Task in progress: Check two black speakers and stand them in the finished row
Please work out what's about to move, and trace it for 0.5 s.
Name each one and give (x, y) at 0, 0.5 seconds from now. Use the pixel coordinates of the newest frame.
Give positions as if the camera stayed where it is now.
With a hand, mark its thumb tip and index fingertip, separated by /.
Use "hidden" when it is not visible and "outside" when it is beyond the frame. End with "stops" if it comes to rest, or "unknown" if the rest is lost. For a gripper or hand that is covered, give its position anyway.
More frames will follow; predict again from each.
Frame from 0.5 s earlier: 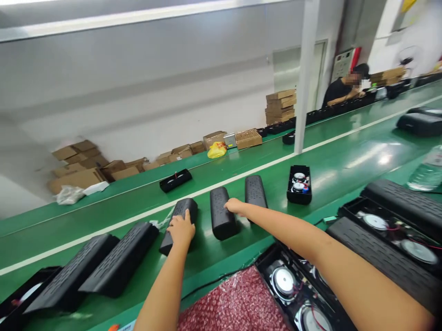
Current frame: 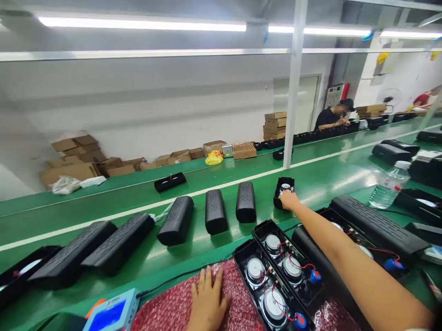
open black speaker shell with drivers: (284, 192) (282, 213)
left hand: (223, 292)/(219, 268) outside
right hand: (278, 200)/(280, 197) (290, 251)/(288, 245)

